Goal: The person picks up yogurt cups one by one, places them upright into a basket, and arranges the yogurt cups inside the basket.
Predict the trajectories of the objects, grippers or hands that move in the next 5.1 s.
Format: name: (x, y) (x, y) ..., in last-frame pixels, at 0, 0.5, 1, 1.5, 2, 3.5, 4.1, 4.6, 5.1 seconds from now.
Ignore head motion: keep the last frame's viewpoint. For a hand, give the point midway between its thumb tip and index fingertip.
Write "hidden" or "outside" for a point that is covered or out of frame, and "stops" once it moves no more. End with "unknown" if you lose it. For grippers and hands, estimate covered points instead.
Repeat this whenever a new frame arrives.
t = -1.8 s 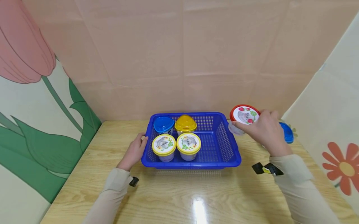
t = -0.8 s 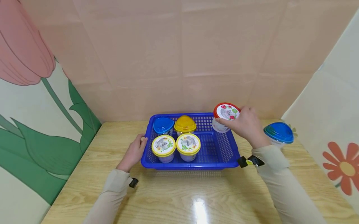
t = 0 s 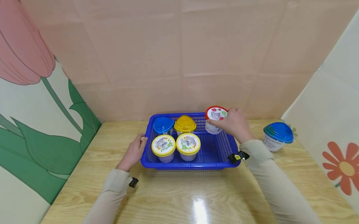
yogurt cup with red-rimmed koala lid: (215, 118) (211, 122) (208, 125) (207, 128) stops
right hand: (226, 118) (220, 121) (218, 124) (215, 127) (214, 129) (214, 129) (222, 125) (233, 124) (249, 123)

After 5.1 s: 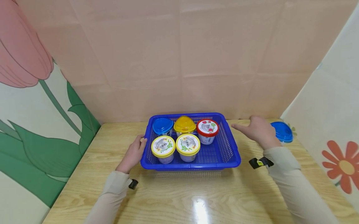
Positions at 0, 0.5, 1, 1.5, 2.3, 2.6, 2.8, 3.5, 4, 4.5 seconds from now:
yogurt cup with blue domed lid: (282, 133) (282, 133) (282, 133) (274, 135) (274, 135) (273, 135) (273, 135) (269, 133) (265, 130) (261, 128)
right hand: (248, 123) (263, 122) (280, 127) (286, 130) (288, 131) (287, 131) (287, 131) (282, 131) (279, 128) (275, 126)

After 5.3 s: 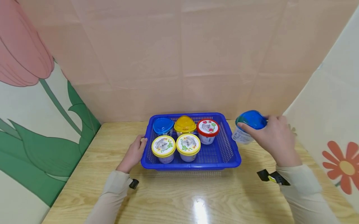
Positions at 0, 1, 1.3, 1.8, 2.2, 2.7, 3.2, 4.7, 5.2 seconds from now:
yogurt cup with blue domed lid: (248, 126) (230, 128) (226, 129) (221, 134) (219, 137) (218, 139) (216, 140) (214, 145) (214, 146)
right hand: (261, 123) (240, 124) (236, 126) (230, 130) (227, 133) (226, 134) (225, 137) (222, 142) (222, 143)

